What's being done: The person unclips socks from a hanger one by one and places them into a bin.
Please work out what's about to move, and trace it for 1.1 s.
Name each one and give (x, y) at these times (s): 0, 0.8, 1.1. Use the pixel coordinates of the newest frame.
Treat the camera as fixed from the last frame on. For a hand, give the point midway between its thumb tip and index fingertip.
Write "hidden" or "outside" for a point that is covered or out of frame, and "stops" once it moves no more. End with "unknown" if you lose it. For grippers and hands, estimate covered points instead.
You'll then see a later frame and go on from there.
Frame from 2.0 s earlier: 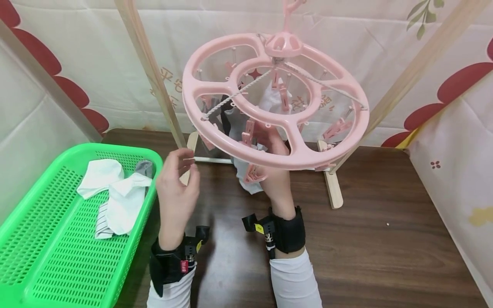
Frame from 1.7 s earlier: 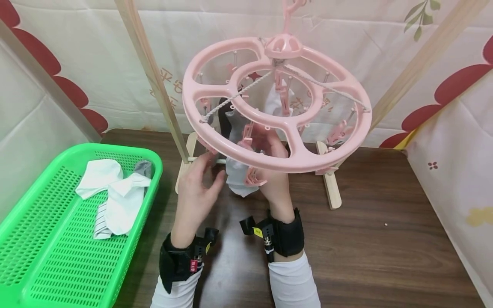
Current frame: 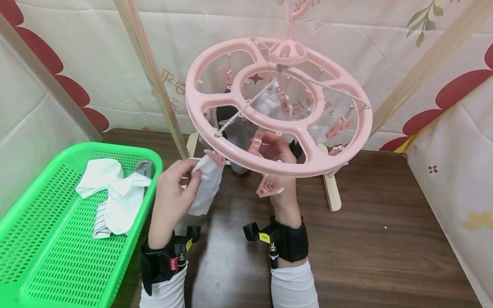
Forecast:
white sock: (205, 184) (173, 174) hidden
left hand: (209, 168) (164, 160) unknown
right hand: (265, 144) (271, 159) unknown

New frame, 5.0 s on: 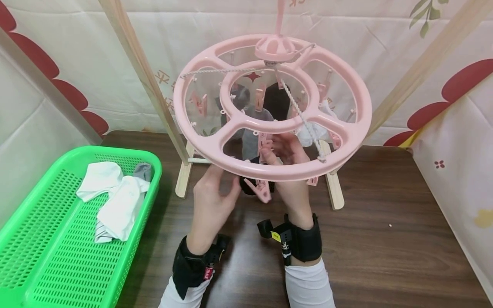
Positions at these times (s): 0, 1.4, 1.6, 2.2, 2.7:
black sock: (250, 184) (235, 190) (233, 190) (202, 180) hidden
left hand: (242, 168) (244, 173) (238, 174) (202, 169) unknown

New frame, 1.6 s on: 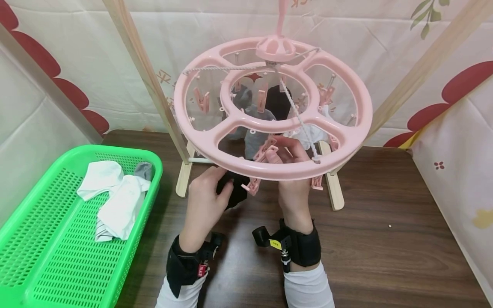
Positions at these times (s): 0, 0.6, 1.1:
black sock: (233, 190) (202, 180) hidden
left hand: (239, 174) (202, 169) unknown

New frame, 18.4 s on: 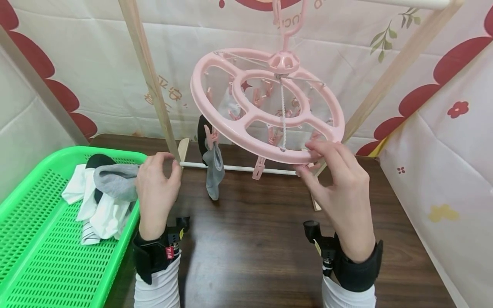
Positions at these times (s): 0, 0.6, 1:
pink round clip hanger: (268, 104) (279, 100) hidden
right hand: (309, 155) (348, 137) unknown

